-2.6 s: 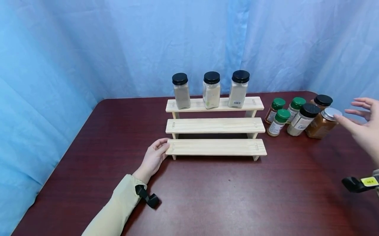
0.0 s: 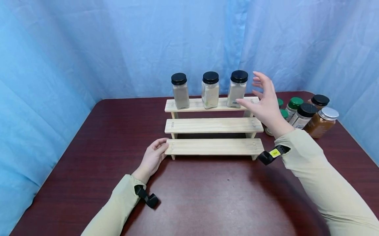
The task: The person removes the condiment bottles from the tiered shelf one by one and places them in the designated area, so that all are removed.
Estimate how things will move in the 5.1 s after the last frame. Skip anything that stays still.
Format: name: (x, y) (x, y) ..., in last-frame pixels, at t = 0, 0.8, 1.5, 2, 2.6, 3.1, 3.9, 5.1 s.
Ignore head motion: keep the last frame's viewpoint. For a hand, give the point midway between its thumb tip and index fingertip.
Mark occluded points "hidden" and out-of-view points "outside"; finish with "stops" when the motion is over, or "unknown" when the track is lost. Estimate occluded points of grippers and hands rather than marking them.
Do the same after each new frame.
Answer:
black-lidded square jar of off-white powder: (237, 90) (237, 90) (237, 90) (237, 91) (241, 92) (254, 98) (263, 120) (279, 141)
right hand: (247, 87) (241, 87) (240, 87) (241, 89) (246, 89) (258, 95) (269, 117) (284, 139)

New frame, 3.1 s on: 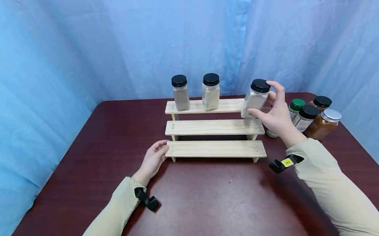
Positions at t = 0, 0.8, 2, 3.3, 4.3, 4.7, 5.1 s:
black-lidded square jar of off-white powder: (255, 100) (265, 122) (282, 143) (294, 142) (292, 141) (292, 141) (289, 144)
right hand: (259, 97) (270, 119) (285, 141) (299, 138) (297, 138) (297, 137) (300, 132)

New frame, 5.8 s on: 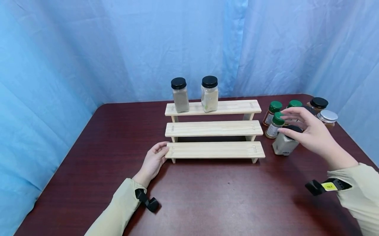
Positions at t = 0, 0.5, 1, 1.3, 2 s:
right hand: (283, 121) (261, 112) (240, 98) (227, 95) (216, 93)

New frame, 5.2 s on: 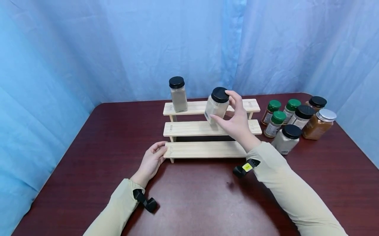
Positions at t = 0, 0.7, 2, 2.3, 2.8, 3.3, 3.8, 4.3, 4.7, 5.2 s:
black-lidded square jar of pale yellow powder: (217, 107) (224, 122) (275, 132) (304, 125) (336, 120) (320, 133) (312, 138) stops
right hand: (221, 104) (230, 121) (285, 133) (312, 127) (337, 117) (327, 132) (318, 135) stops

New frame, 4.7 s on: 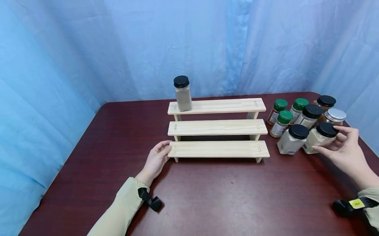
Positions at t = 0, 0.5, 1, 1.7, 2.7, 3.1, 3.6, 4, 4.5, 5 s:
right hand: (326, 134) (326, 133) (324, 132) (336, 123) (273, 132) (255, 132) (237, 121) (222, 102) (204, 97) (190, 93)

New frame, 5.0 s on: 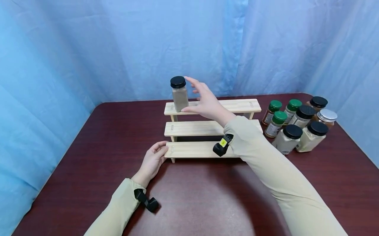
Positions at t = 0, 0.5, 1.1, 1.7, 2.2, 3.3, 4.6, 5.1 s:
black-lidded square jar of gray powder: (179, 94) (180, 94) (180, 94) (182, 95) (189, 101) (207, 126) (283, 139) hidden
right hand: (186, 94) (182, 95) (181, 93) (183, 92) (192, 98) (213, 124) (291, 140) unknown

